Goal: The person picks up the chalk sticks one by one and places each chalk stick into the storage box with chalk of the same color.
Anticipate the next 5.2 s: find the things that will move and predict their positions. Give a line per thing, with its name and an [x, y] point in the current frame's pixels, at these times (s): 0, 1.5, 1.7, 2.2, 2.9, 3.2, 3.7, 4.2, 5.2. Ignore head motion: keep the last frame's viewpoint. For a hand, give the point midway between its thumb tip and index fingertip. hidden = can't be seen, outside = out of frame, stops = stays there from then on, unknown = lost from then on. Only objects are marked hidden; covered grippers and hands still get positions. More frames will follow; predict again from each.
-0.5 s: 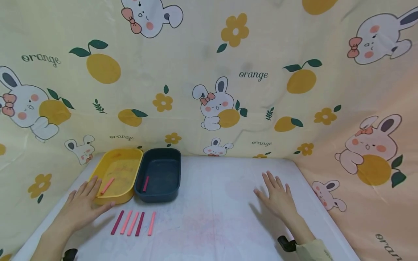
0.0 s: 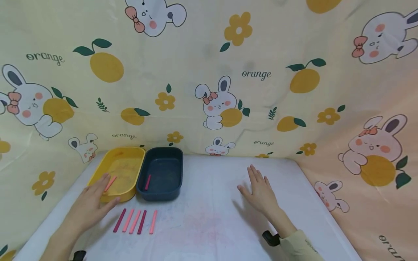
dark magenta chalk stick: [120, 220] [120, 220] [120, 220] [121, 217] [121, 213] [121, 207] [135, 190] [153, 175] [167, 175]
left hand: [121, 186] [131, 216] [131, 216] [131, 216] [129, 212] [130, 206] [142, 185] [158, 170] [172, 171]
right hand: [247, 177] [181, 177] [178, 177] unknown

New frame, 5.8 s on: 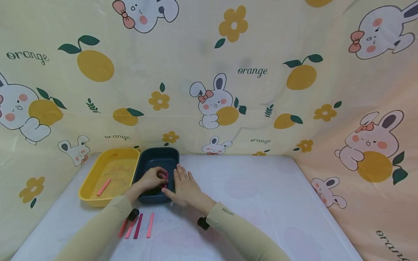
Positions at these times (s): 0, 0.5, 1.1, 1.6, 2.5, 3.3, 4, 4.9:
left hand: [171, 177] [172, 178] [170, 176] [167, 170] [143, 190] [136, 217] stops

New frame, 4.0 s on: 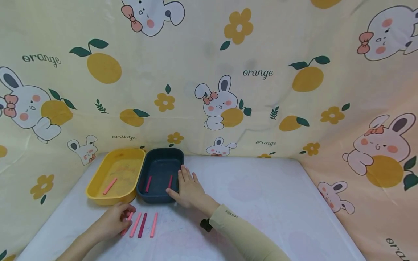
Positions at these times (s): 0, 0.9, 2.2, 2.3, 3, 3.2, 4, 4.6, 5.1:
pink chalk stick: [129, 220] [129, 218] [125, 179] [126, 180] [128, 183] stops
left hand: [139, 217] [138, 214] [132, 174] [132, 173] [135, 178] [134, 179] [135, 181] [134, 178] [134, 177]

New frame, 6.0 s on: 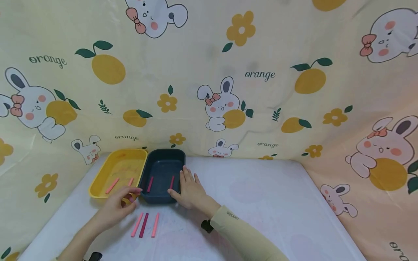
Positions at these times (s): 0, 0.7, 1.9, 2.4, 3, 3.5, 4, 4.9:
pink chalk stick: [137, 225] [137, 225] [137, 219] [140, 211] [139, 193] [130, 177] [123, 175] [122, 186]
left hand: [144, 197] [150, 218] [146, 220] [149, 211] [146, 190] [137, 174] [130, 172] [131, 182]

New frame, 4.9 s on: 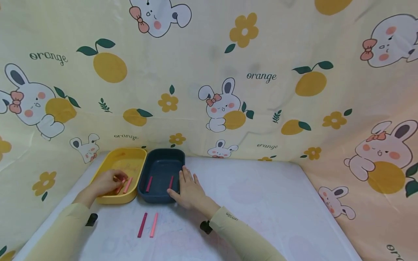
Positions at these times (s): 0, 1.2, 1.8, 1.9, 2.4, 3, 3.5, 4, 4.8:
left hand: [130, 182] [131, 180] [137, 183] [139, 184] [146, 199] [151, 215] [153, 219] stops

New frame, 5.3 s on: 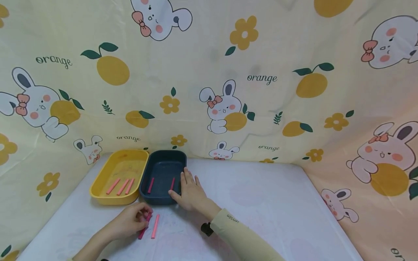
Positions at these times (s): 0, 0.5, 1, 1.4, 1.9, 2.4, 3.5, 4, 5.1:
dark magenta chalk stick: [145, 225] [148, 215] [152, 200] [159, 187] [162, 179] [165, 181] [166, 186] stops
left hand: [155, 218] [157, 208] [160, 193] [165, 180] [169, 172] [172, 175] [173, 181] [174, 178] [168, 183]

